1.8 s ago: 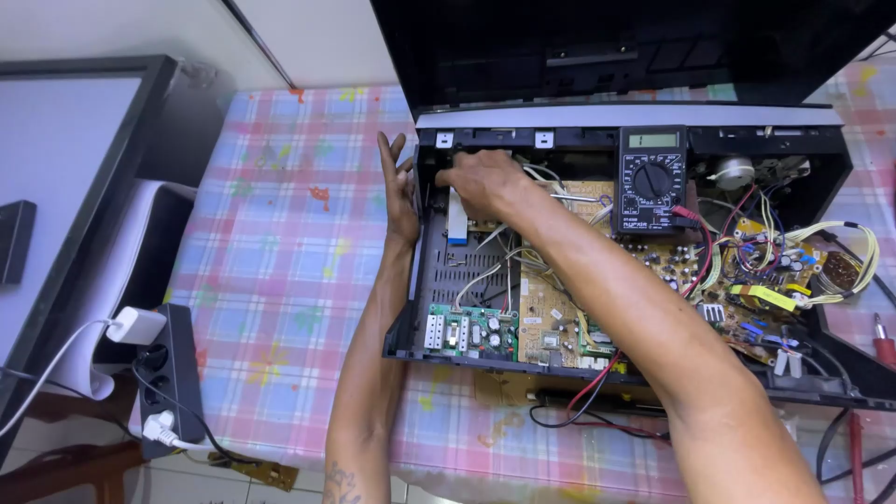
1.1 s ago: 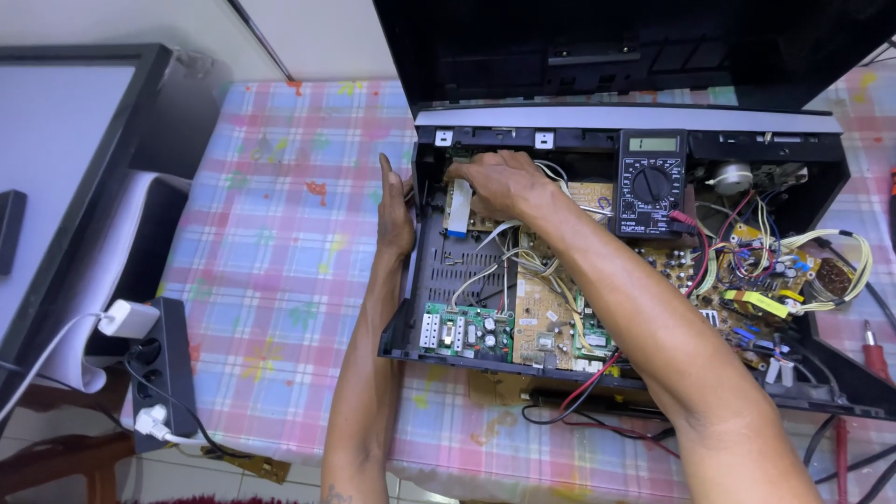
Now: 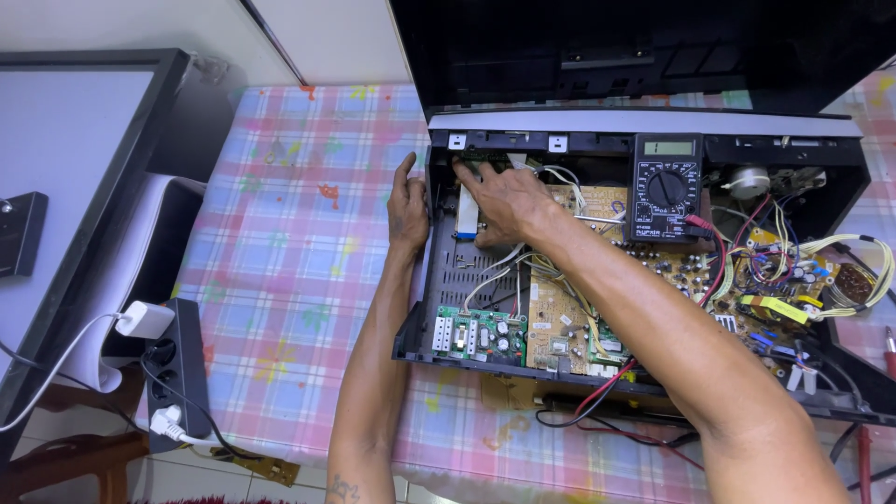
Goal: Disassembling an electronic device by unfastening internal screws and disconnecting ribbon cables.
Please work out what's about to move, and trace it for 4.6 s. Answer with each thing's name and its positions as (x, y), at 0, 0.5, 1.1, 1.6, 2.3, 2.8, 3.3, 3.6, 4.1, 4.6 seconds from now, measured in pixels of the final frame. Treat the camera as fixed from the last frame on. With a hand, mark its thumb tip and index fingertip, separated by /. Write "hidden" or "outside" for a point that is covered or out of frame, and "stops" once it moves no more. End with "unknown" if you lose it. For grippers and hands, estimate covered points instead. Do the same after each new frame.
small brown circuit board: (483, 221) (480, 217) (485, 209) (484, 206) (492, 201) stops
white ribbon cable with blue tip: (468, 211) (461, 206) (466, 199) (466, 199) (466, 199) (468, 175) (466, 177) (467, 182) stops
left hand: (416, 181)/(410, 155) (417, 177)/(415, 153) (416, 178)/(418, 156) (419, 178)/(421, 157) (432, 169)/(407, 140) (490, 242)/(487, 211) (491, 236)/(485, 206) (490, 238)/(492, 220) (488, 227)/(484, 219) (474, 233)/(479, 219)
right hand: (478, 244)/(456, 166) (500, 237)/(486, 185) (509, 229)/(500, 200) (502, 234)/(492, 200) (532, 204)/(531, 177) (527, 204)/(516, 182) (534, 208)/(547, 168) (532, 193)/(543, 165) (545, 193)/(555, 180) (541, 189)/(548, 169)

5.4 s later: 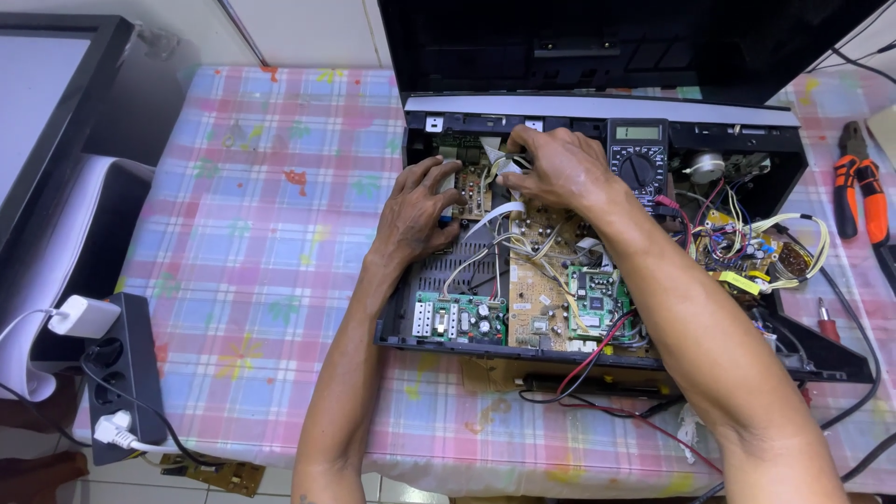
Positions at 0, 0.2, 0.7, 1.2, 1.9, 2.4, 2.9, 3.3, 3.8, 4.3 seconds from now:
right hand: (504, 183)/(511, 158) (509, 178)/(522, 155) (517, 167)/(502, 154) stops

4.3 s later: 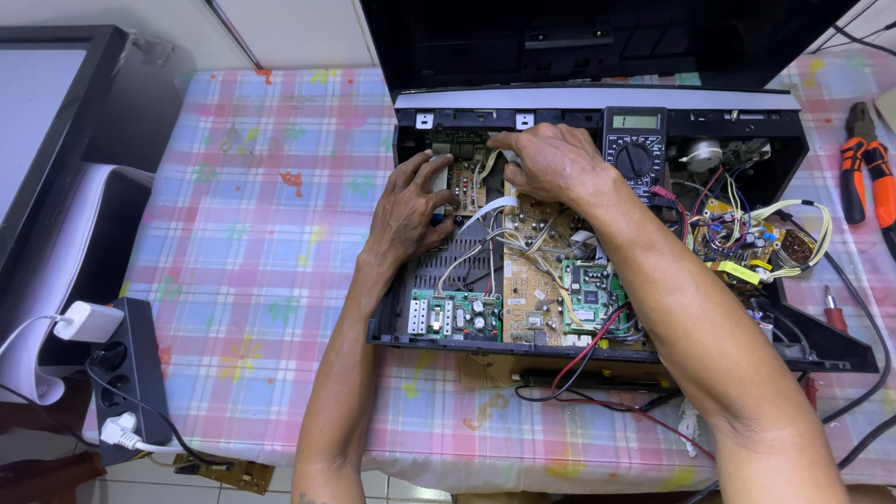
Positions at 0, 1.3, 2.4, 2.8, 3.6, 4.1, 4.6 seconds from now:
left hand: (450, 217)/(454, 205) (427, 196)/(435, 138) (429, 190)/(431, 192) (430, 196)/(434, 197) (427, 191)/(431, 186) (432, 186)/(438, 170) (433, 198)/(442, 176)
right hand: (513, 164)/(496, 140) (512, 164)/(495, 145) (494, 199)/(489, 195) (496, 196)/(491, 192) (499, 197)/(496, 195) (498, 198)/(492, 193) (498, 188)/(487, 172)

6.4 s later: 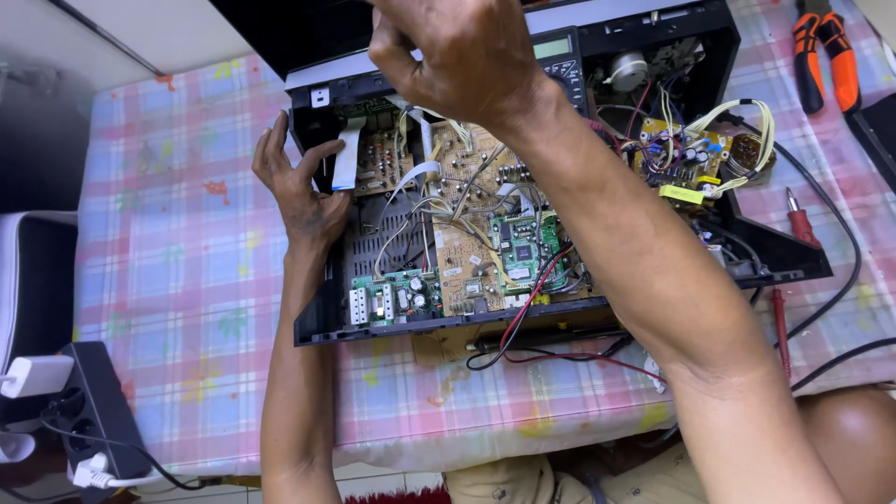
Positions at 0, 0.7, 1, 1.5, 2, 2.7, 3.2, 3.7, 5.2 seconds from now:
white ribbon cable with blue tip: (346, 157) (316, 149) (314, 145) (327, 161) (327, 161) (327, 161) (327, 161) (327, 161) (349, 146)
screwdriver with clear and red handle: hidden (370, 134) (332, 93) (349, 117) (372, 125) (494, 172) stops
left hand: (355, 173)/(341, 144) (324, 153)/(329, 144) (326, 151)/(326, 138) (318, 154)/(318, 138) (344, 180)/(316, 134) (361, 168)/(326, 150) (361, 192)/(320, 191) (353, 190)/(255, 154) (332, 141)/(323, 94)
right hand: (381, 18)/outside (349, 51)/(359, 48) (318, 88)/(341, 69) (336, 124)/(324, 67) (382, 136)/(358, 115) (403, 190)/(386, 184) (414, 216)/(397, 211) (413, 224)/(399, 215) (419, 218)/(420, 221)

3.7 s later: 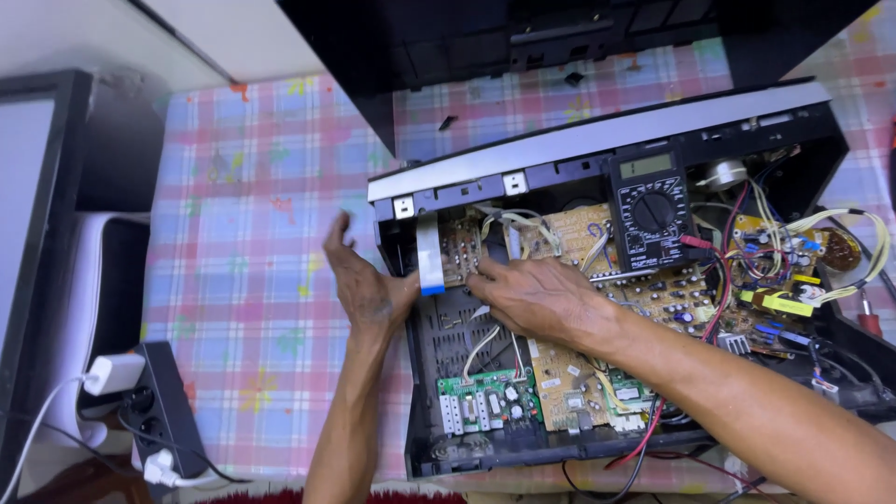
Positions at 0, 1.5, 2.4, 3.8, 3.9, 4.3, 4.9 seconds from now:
small brown circuit board: (458, 249) (458, 249) (458, 249) (466, 249) (465, 251) (460, 247) (479, 364)
white ribbon cable with blue tip: (430, 255) (422, 194) (431, 245) stops
screwdriver with clear and red handle: (599, 277) (599, 277) (599, 277) (599, 277) (599, 277) (605, 271) (539, 312)
left hand: (433, 254)/(345, 216) (416, 203)/(409, 152) (405, 226)/(347, 167) (478, 278)/(465, 273) (478, 277)/(468, 273) (472, 281)/(465, 258) (427, 302)/(435, 291)
right hand: (496, 300)/(480, 287) (498, 290)/(495, 290) (501, 288)/(496, 290) (497, 308)/(501, 282) (497, 308)/(500, 280) (481, 290)/(484, 268) (495, 312)/(495, 284)

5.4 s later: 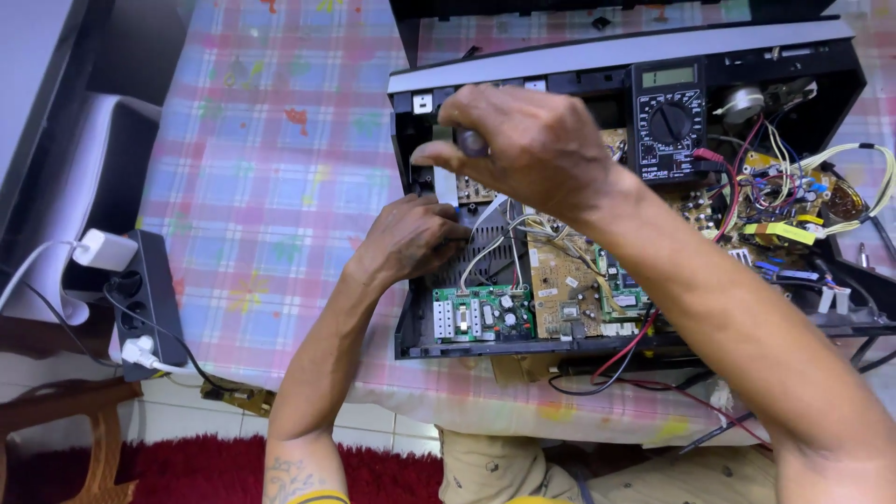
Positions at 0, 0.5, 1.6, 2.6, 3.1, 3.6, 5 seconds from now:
screwdriver with clear and red handle: (472, 141) (496, 130) (529, 108) (536, 107) (537, 108) (534, 111) (483, 196)
left hand: (453, 243)/(465, 238) (457, 235)/(459, 235) (497, 185)/(500, 174) (492, 187)/(498, 159) (486, 179)/(493, 157) (485, 179)/(491, 164) (472, 168)/(484, 153)
right hand: (419, 160)/(454, 128) (458, 156)/(475, 89) (506, 89)/(517, 65) (513, 85)/(528, 50) (522, 77)/(535, 47) (520, 78)/(533, 53) (487, 267)/(471, 251)

